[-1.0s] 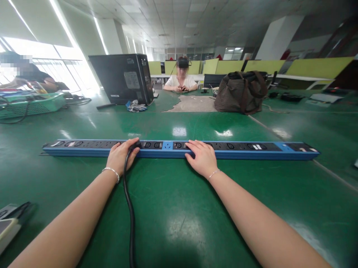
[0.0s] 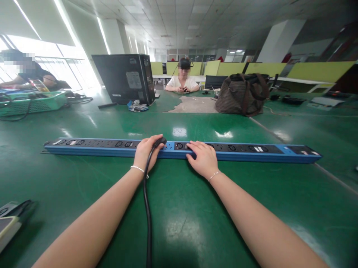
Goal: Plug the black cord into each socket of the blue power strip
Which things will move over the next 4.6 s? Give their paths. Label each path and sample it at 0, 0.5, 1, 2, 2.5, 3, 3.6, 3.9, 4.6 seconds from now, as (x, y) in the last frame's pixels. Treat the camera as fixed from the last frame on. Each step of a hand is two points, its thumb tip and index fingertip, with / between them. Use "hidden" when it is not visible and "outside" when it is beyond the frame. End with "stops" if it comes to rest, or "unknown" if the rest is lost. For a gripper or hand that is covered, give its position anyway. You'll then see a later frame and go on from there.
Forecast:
black power cord with plug: (160, 141) (168, 143) (169, 146) (167, 149) (167, 148) (167, 147) (188, 136) (209, 140) (203, 143)
left hand: (160, 144)/(160, 136) (169, 147)/(170, 139) (170, 151)/(172, 141) (164, 151)/(163, 140) (164, 151)/(165, 143) (166, 152)/(164, 143) (169, 153)/(165, 143) stops
right hand: (188, 154)/(186, 146) (188, 155)/(186, 146) (188, 155)/(186, 146) (165, 150)/(163, 146) (167, 150)/(163, 146) (169, 149)/(163, 140) (187, 137)/(184, 128) (206, 141)/(205, 133) (202, 145)/(200, 137)

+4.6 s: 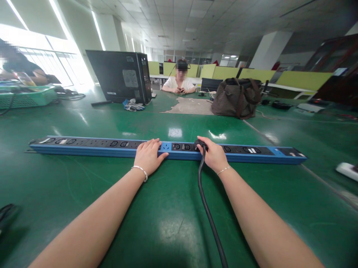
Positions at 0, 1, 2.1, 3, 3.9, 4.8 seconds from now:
black power cord with plug: (200, 144) (199, 149) (198, 147) (198, 146) (234, 139) (240, 147)
right hand: (199, 146)/(197, 138) (199, 148)/(195, 143) (196, 149)/(195, 142) (197, 149)/(196, 142) (231, 138)/(230, 133) (239, 149)/(235, 143)

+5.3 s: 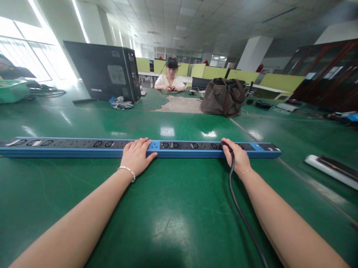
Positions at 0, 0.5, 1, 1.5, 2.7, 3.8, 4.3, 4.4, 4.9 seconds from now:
black power cord with plug: (225, 144) (225, 144) (227, 144) (243, 139) hidden (253, 142) stops
right hand: (224, 146)/(220, 140) (224, 145)/(222, 139) (223, 145)/(223, 141) (247, 139)/(242, 137) unknown

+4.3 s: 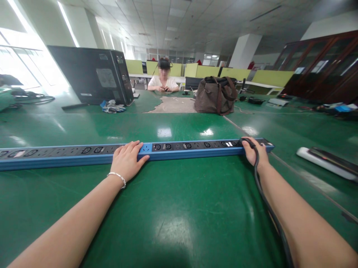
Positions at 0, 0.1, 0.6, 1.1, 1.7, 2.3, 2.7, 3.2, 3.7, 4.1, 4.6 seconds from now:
black power cord with plug: (245, 140) (244, 140) (245, 140) (245, 141) (244, 141) (255, 138) (251, 140) (252, 140) (251, 140) (252, 140) (263, 137)
right hand: (243, 141)/(240, 140) (243, 142)/(241, 139) (243, 142)/(243, 138) (243, 142)/(243, 138) (244, 141)/(243, 139) (257, 140)/(253, 137) (252, 140)/(250, 139) (252, 142)/(252, 139) (252, 142)/(251, 139) (252, 141)/(251, 140) (266, 138)/(265, 137)

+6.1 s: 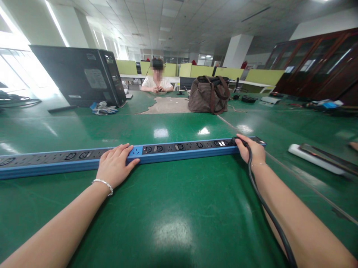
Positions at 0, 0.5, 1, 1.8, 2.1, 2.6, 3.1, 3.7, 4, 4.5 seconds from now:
black power cord with plug: (237, 140) (236, 140) (236, 140) (249, 132) (214, 136) (211, 141) stops
right hand: (237, 141)/(237, 136) (237, 142)/(237, 136) (236, 143)/(236, 138) (250, 133)/(244, 132) (216, 136)/(215, 131) (212, 140)/(211, 136) (210, 143)/(208, 138) stops

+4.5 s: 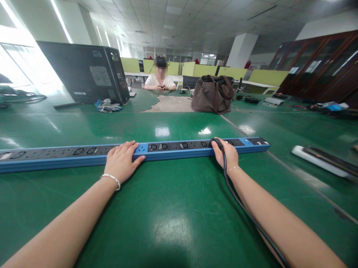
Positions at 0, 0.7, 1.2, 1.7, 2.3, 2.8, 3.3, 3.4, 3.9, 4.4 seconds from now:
black power cord with plug: (216, 141) (252, 138) (243, 138) (242, 138) (242, 138) (241, 140) (241, 140) (241, 140) (240, 141) (260, 134)
right hand: (213, 143)/(213, 139) (254, 137)/(252, 136) (243, 138)/(243, 138) (241, 137)/(243, 138) (242, 138)/(243, 138) (241, 140)/(241, 139) unknown

